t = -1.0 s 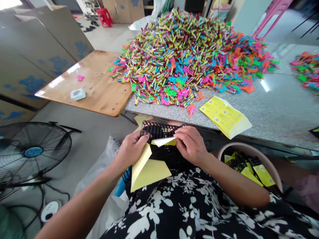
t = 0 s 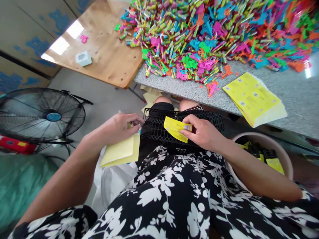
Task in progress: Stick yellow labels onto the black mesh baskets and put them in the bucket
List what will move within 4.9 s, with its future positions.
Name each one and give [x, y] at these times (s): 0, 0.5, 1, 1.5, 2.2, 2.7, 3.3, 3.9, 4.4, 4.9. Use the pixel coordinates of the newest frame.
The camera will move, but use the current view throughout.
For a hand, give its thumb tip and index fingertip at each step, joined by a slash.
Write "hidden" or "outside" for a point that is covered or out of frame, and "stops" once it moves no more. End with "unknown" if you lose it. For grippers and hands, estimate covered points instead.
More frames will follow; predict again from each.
yellow label: [177, 129] [174, 133] [174, 134] [175, 135] [174, 135] [173, 133] [194, 128] hidden hidden hidden
black mesh basket: [172, 132] [172, 135] [173, 136] [173, 137] [173, 137] [175, 136] [200, 131] [296, 181] hidden hidden
partly used yellow label sheet: [121, 151] [145, 164] [151, 163] [151, 162] [154, 162] [155, 162] [142, 152] [186, 114] [210, 123] [199, 96]
left hand: [140, 127]/[145, 124] [163, 133]/[156, 139] [164, 136]/[155, 140] [165, 135]/[156, 140] [164, 137]/[156, 137] [164, 138]/[169, 125] [152, 117]/[146, 106] [170, 79]/[174, 90] [183, 114]/[184, 108] [181, 98]/[178, 98]
right hand: [183, 131]/[183, 127] [179, 134]/[179, 129] [179, 134]/[179, 130] [179, 134]/[180, 130] [178, 135]/[178, 130] [177, 139]/[174, 127] [198, 145]/[209, 123] [238, 143]/[257, 120] [212, 102]/[202, 100] [224, 91]/[220, 82]

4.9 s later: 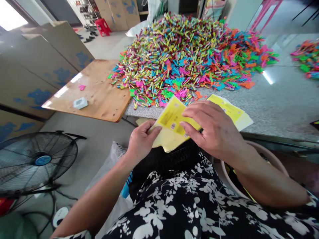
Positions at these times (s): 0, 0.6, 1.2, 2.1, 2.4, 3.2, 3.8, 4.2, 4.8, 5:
partly used yellow label sheet: [172, 126] [174, 143] [173, 145] [71, 181] [146, 191] [145, 195] [145, 191] [153, 184] [141, 198] [150, 192]
yellow label: [174, 116] [173, 117] [174, 125] [193, 127] [193, 121] [205, 120] [204, 119] [215, 116] [179, 159] [178, 163]
black mesh basket: hidden hidden hidden [170, 152] [173, 154] [178, 155] [186, 155] [181, 160] [178, 165] [178, 167]
left hand: [161, 128]/[160, 128] [170, 137]/[173, 131] [167, 138]/[172, 131] [106, 138]/[115, 140] [162, 163]/[154, 150] [160, 169]/[156, 164] [161, 164]/[158, 161] [172, 178]/[171, 162] [168, 172]/[164, 171] [170, 166]/[166, 167]
right hand: [182, 124]/[179, 118] [172, 130]/[170, 125] [172, 127]/[168, 128] [203, 134]/[198, 131] [205, 128]/[203, 125] [211, 126]/[212, 127] [210, 125]/[211, 126] [227, 123]/[226, 122] [191, 173]/[184, 168] [191, 176]/[185, 172]

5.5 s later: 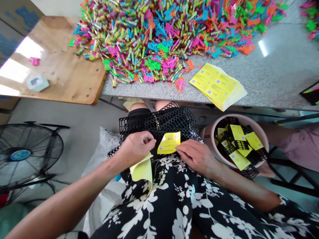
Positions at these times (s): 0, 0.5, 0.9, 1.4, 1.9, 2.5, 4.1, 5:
partly used yellow label sheet: [143, 171] [153, 169] [151, 165] [152, 166] [154, 166] [158, 165] [137, 166] [148, 113]
yellow label: [169, 143] [169, 142] [171, 143] [171, 143] [170, 141] [170, 141] [168, 142] [245, 162]
black mesh basket: [168, 146] [169, 146] [170, 145] [170, 145] [170, 144] [170, 144] [170, 143] [248, 164]
left hand: [154, 141]/[152, 146] [162, 143]/[156, 144] [160, 140]/[156, 143] [158, 139]/[154, 144] [159, 137]/[155, 142] [161, 137]/[156, 142] [150, 141]/[140, 118] [136, 103]/[141, 104]
right hand: [179, 153]/[175, 151] [179, 154]/[174, 151] [181, 153]/[177, 152] [182, 153]/[177, 152] [181, 151]/[176, 150] [179, 151]/[175, 150] [185, 143]/[189, 130] unknown

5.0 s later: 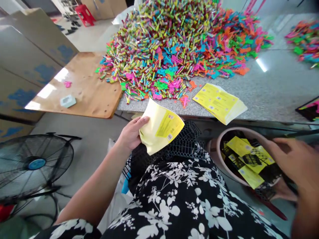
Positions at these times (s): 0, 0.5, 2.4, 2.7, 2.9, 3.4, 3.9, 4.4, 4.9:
partly used yellow label sheet: [159, 126] [167, 121] hidden hidden hidden hidden hidden hidden hidden
yellow label: [168, 125] [178, 108] [187, 131] [180, 140] [180, 144] stops
black mesh basket: hidden hidden [173, 148] [173, 148] [177, 147] [180, 146] stops
left hand: [150, 118]/[153, 119] [163, 120]/[170, 119] [126, 140]/[123, 140] [160, 142]/[157, 134] [173, 144]/[172, 141] [173, 136]/[172, 138] [174, 135]/[172, 138] [174, 135]/[172, 138] [174, 136]/[171, 135]

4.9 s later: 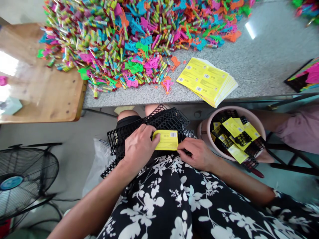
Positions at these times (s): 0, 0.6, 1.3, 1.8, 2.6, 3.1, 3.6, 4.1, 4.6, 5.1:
yellow label: [165, 140] [165, 140] [164, 141] [210, 131] hidden hidden hidden hidden hidden hidden
black mesh basket: [165, 144] [165, 144] [165, 143] [215, 136] hidden hidden hidden hidden hidden hidden
full yellow label sheet: [203, 81] [203, 81] [203, 81] [203, 81] [201, 75] [196, 80] [200, 80] [195, 71] [154, 106] [149, 128]
left hand: [157, 133]/[154, 133] [156, 144]/[159, 136] [160, 152]/[160, 132] [154, 157]/[151, 129] [140, 150]/[145, 131] unknown
right hand: [179, 151]/[178, 152] [174, 152]/[173, 147] [177, 152]/[174, 135] [212, 149]/[229, 131] [201, 92]/[201, 86] [202, 92]/[201, 94] [201, 90]/[202, 92] [201, 87]/[199, 89] [160, 123]/[156, 101] [160, 140]/[152, 91]

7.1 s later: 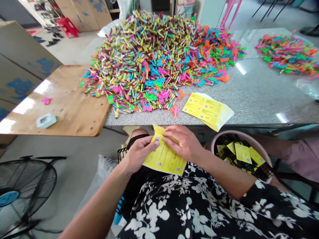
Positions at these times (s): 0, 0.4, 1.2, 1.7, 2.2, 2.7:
full yellow label sheet: [166, 153] [167, 158] [166, 157] [168, 162] [167, 158] [169, 161]
left hand: [161, 145]/[164, 142] [159, 148]/[164, 144] [160, 147]/[165, 146] [163, 157]/[168, 154] [164, 154]/[167, 154] [164, 161]/[168, 159]
right hand: [164, 141]/[162, 136] [166, 137]/[163, 139] [165, 147]/[161, 141] [166, 145]/[162, 147] [166, 145]/[163, 148] [166, 147]/[168, 149]

